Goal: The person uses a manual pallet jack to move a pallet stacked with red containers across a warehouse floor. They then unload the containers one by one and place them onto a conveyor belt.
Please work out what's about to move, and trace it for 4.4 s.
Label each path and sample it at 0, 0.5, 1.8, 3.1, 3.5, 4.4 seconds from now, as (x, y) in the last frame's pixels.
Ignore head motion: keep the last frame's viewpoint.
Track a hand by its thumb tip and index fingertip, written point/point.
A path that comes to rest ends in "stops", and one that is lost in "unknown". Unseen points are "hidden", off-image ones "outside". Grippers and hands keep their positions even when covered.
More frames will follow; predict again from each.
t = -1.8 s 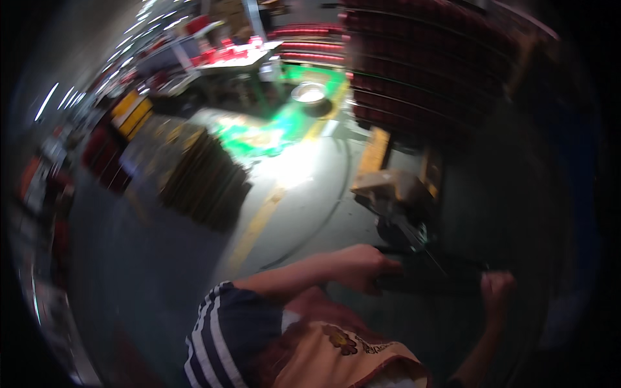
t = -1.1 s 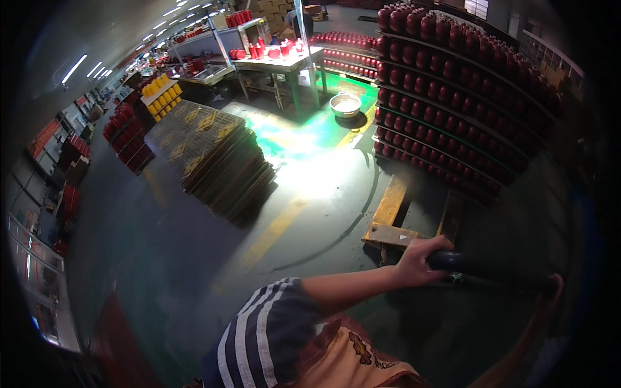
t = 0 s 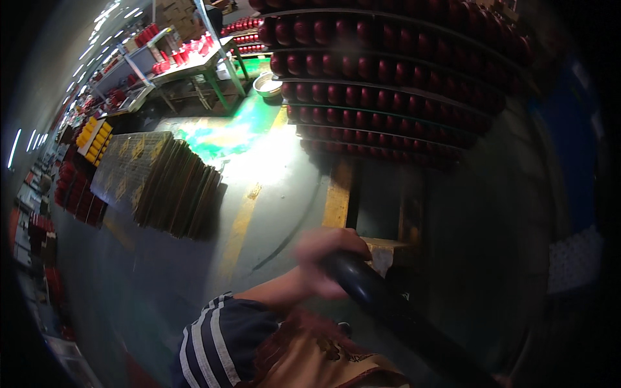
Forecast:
yellow pallet jack with black handle: (383, 260) (360, 253) (473, 258) (523, 149) (537, 130) (516, 87)
left hand: (367, 284)/(364, 254) (398, 241)/(396, 212) (539, 182)/(534, 172) (534, 98)/(531, 94) (524, 78)/(522, 78) (501, 58)/(500, 58)
right hand: outside/(503, 385) outside (566, 281)/(573, 282) (565, 136)/(566, 132) (557, 109)/(558, 108) (519, 60)/(521, 59)

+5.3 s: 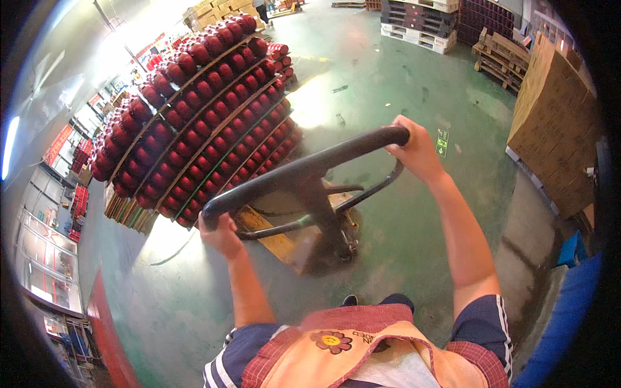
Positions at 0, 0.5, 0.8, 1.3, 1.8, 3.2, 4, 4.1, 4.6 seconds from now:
yellow pallet jack with black handle: (320, 238) (379, 166) (372, 156) (349, 150) (326, 140) (312, 144) (301, 247) stops
left hand: (223, 208)/(216, 208) (269, 239)/(272, 243) (280, 234)/(278, 237) (280, 251)/(280, 251) (271, 256)/(283, 263) (249, 280)/(265, 282) (314, 258)/(316, 260) (337, 229)/(341, 231) (303, 121)/(305, 122)
right hand: (385, 144)/(394, 135) (337, 102)/(340, 90) (309, 97)/(309, 87) (311, 104)/(309, 93) (313, 110)/(308, 94) (320, 118)/(311, 99) (342, 87)/(328, 90) (342, 71)/(335, 74) (337, 56)/(334, 56)

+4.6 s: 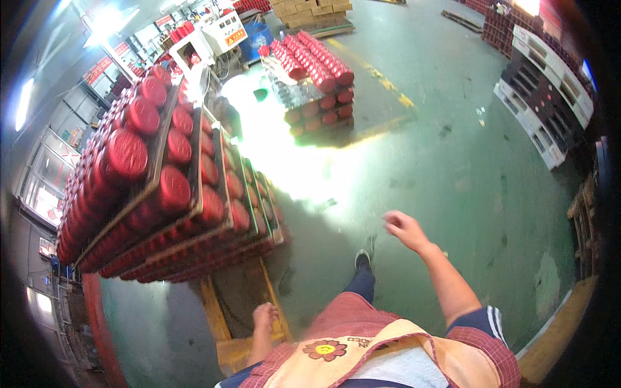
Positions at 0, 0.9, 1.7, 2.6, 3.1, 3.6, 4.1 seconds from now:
round red bottle: hidden hidden hidden hidden (261, 47) (265, 50) (235, 60)
round red bottle: hidden hidden hidden hidden (280, 48) (283, 49) (261, 53)
left hand: (268, 303)/(271, 305) (257, 195)/(258, 196) (257, 150)/(258, 151) (218, 87)/(220, 88) (255, 55)/(258, 50) (264, 57)/(267, 53) (231, 62)/(233, 63)
right hand: (387, 227)/(385, 219) (291, 99)/(287, 100) (247, 90)/(244, 91) (259, 66)/(258, 66) (272, 56)/(277, 50) (282, 56)/(286, 50) (265, 54)/(273, 51)

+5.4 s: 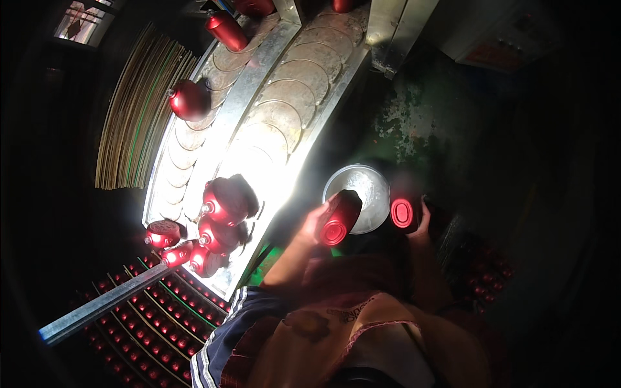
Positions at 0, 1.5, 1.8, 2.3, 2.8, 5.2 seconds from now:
round red bottle: (340, 218) (303, 51) (310, 40) (325, 6) hidden hidden
round red bottle: (406, 206) (310, 24) (323, 8) outside hidden hidden
left hand: (343, 208)/(348, 193) (303, 63)/(305, 42) (306, 38)/(306, 31) (326, 13)/(326, 8) (459, 138)/(461, 137) (383, 109)/(403, 112)
right hand: (423, 195)/(410, 182) (306, 49)/(315, 25) (315, 29)/(324, 11) (415, 102)/(421, 89) (465, 203)/(471, 201) (442, 129)/(426, 117)

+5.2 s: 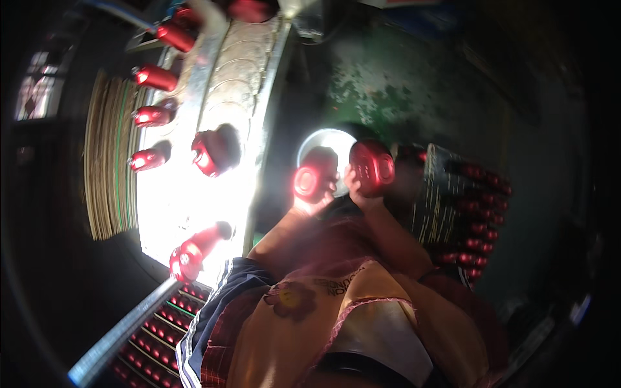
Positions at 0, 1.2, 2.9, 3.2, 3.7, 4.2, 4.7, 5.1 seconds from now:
round red bottle: (314, 177) (216, 59) hidden hidden hidden hidden hidden hidden
round red bottle: (372, 167) outside hidden hidden hidden hidden hidden hidden
round red bottle: hidden hidden (481, 115) (475, 110) (456, 96) (361, 39) (319, 47) (319, 46)
round red bottle: hidden hidden (495, 211) (476, 212) (463, 221) (476, 107) (391, 6) (387, 0)
left hand: (308, 164)/(330, 161) (230, 57)/(211, 45) (408, 52)/(414, 49) (467, 119)/(481, 117) (462, 103)/(475, 99) (382, 9)/(384, 7) (319, 9)/(339, 14) (318, 3)/(342, 2)
right hand: (380, 165)/(357, 158) (261, 0)/outside (465, 171)/(478, 171) (453, 207)/(470, 210) (448, 222)/(463, 232) (474, 127)/(480, 121) (396, 15)/(376, 12) (395, 13)/(377, 6)

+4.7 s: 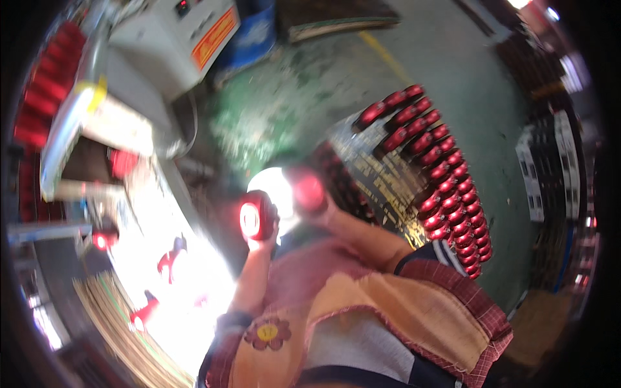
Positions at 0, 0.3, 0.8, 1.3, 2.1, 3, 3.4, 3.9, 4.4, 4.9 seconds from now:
round red bottle: (256, 215) (256, 216) (239, 258) (156, 298) (195, 330) (195, 330) (195, 330) hidden hidden hidden
round red bottle: (307, 190) (298, 185) (254, 204) (90, 294) (98, 282) (153, 345) (153, 345) hidden hidden hidden
round red bottle: hidden hidden (114, 280) (114, 280) (124, 298) (171, 365) (171, 365) hidden hidden hidden
round red bottle: hidden hidden (155, 305) (155, 305) (155, 305) (134, 221) (133, 231) hidden hidden hidden
left hand: (242, 214)/(259, 201) (241, 221)/(257, 203) (189, 302)/(184, 283) (137, 322)/(127, 324) (131, 294)/(122, 301) (223, 319)/(215, 319) (275, 302)/(270, 298) (323, 271)/(328, 267) (420, 259)/(429, 253) (425, 262)/(436, 256)
right hand: (312, 182)/(291, 186) (309, 175)/(290, 183) (265, 173)/(253, 184) (103, 231)/(92, 213) (115, 263)/(104, 265) (125, 210)/(119, 191) (247, 207)/(237, 197) (398, 270)/(399, 263) (420, 271)/(431, 265) (421, 265)/(432, 261)

